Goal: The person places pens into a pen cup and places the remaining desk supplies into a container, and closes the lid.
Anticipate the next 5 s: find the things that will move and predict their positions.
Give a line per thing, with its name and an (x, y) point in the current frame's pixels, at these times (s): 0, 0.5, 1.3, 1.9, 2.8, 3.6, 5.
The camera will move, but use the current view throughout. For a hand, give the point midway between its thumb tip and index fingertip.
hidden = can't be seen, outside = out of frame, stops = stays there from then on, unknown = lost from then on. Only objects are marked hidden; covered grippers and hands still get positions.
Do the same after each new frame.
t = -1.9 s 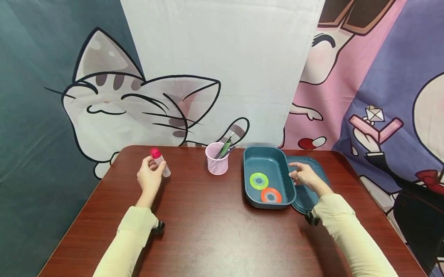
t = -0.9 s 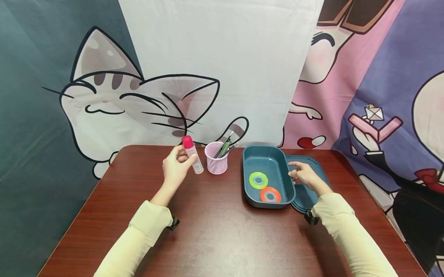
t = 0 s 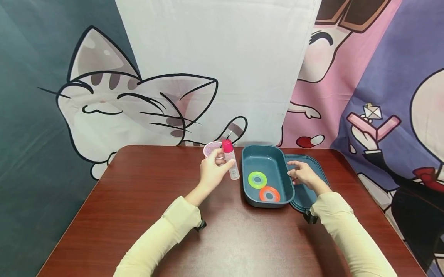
clear glue bottle with pink cap: (231, 159) (252, 163) (269, 167) (275, 173) (278, 180) stops
left hand: (230, 157) (252, 160) (267, 163) (274, 169) (276, 176) (273, 170) (245, 167)
right hand: (288, 169) (288, 169) (288, 169) (288, 169) (288, 168) (289, 168) (330, 184)

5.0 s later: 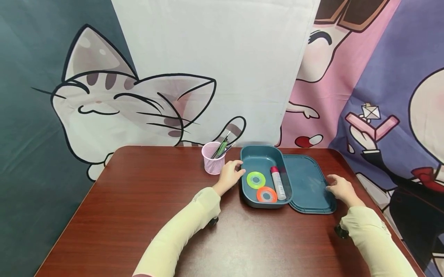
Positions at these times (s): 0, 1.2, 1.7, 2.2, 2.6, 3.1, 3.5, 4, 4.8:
teal container lid: (306, 183) (306, 183) (309, 180) (311, 172) (313, 165) (310, 161) (305, 160) (301, 160) (290, 161)
right hand: (329, 184) (332, 188) (334, 180) (338, 167) (336, 157) (333, 152) (326, 149) (315, 146) (292, 147)

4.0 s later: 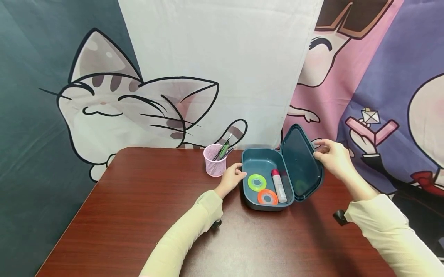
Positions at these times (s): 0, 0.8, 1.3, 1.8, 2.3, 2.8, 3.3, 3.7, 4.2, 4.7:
teal container lid: (302, 162) (291, 163) (284, 165) (278, 168) (274, 171) (272, 173) (271, 175) stops
right hand: (316, 149) (293, 149) (279, 152) (265, 158) (254, 166) (247, 173) (245, 176) (244, 177) (253, 169) (277, 167)

